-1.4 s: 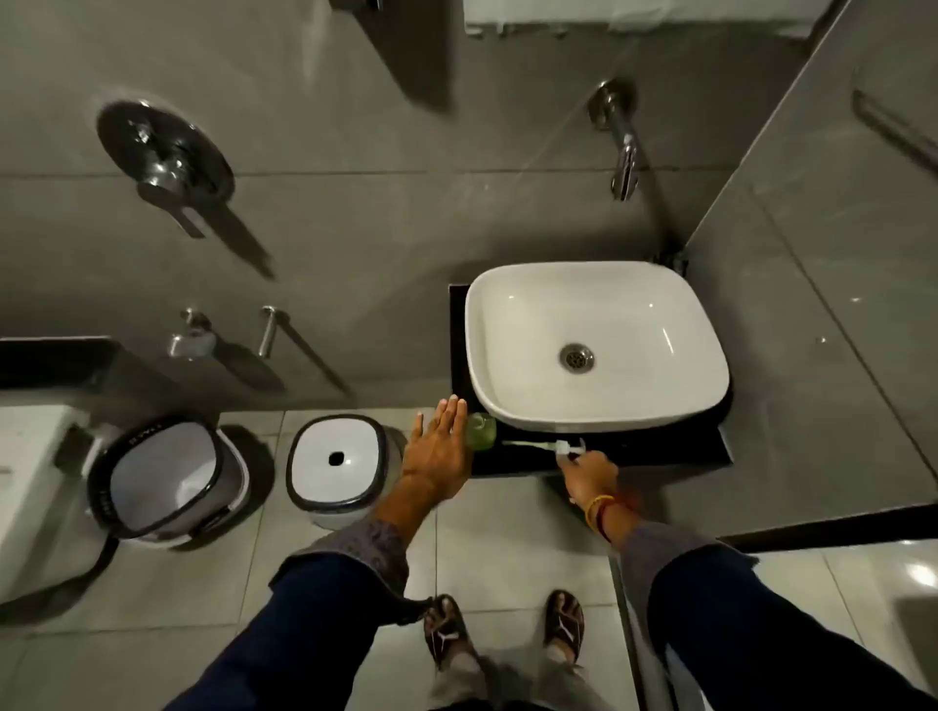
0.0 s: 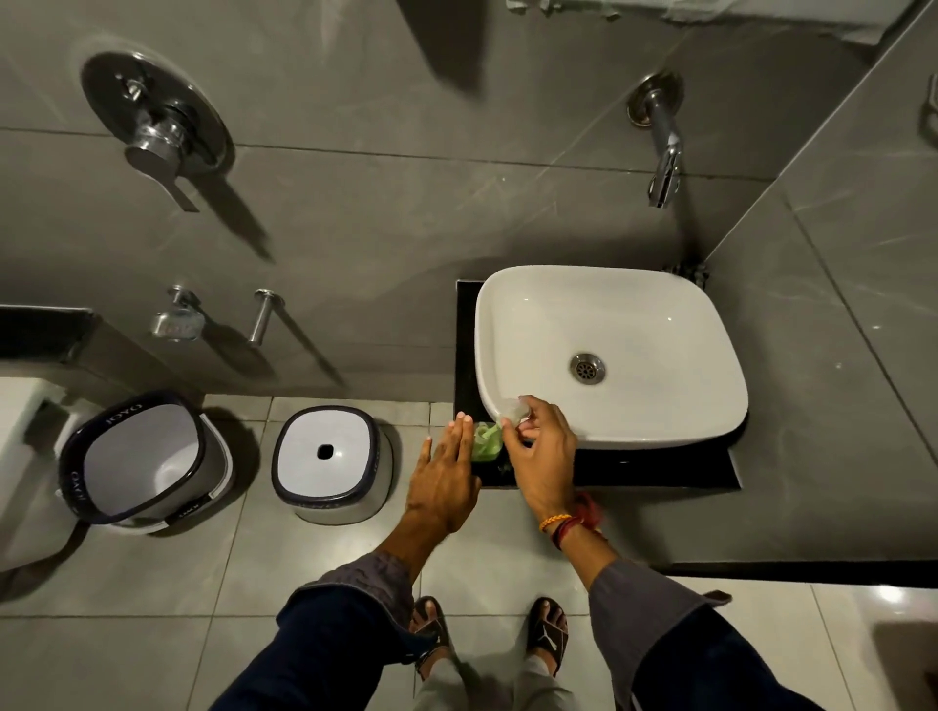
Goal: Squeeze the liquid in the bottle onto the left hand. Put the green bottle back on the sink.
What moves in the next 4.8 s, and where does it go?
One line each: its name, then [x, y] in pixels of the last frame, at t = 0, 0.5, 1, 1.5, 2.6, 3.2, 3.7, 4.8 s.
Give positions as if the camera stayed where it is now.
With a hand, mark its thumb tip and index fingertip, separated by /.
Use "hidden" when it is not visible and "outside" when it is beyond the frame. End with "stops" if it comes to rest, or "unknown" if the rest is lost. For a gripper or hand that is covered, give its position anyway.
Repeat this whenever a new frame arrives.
white pump dispenser top with tube: [514, 412] [481, 429] [484, 426] [483, 431] [480, 431] [476, 431] [475, 428] [483, 428]
left hand: [477, 472]/[465, 416] [479, 471]/[466, 421] [482, 471]/[467, 421] [481, 472]/[464, 419] [483, 473]/[465, 421] [479, 473]/[468, 423] [477, 471]/[466, 422] [459, 463]/[460, 417]
right hand: [506, 420]/[521, 399] [478, 430]/[483, 416] [471, 426]/[488, 426] [484, 441]/[474, 410] [475, 439]/[487, 428] [477, 438]/[486, 426] [473, 434]/[488, 424] [492, 474]/[494, 436]

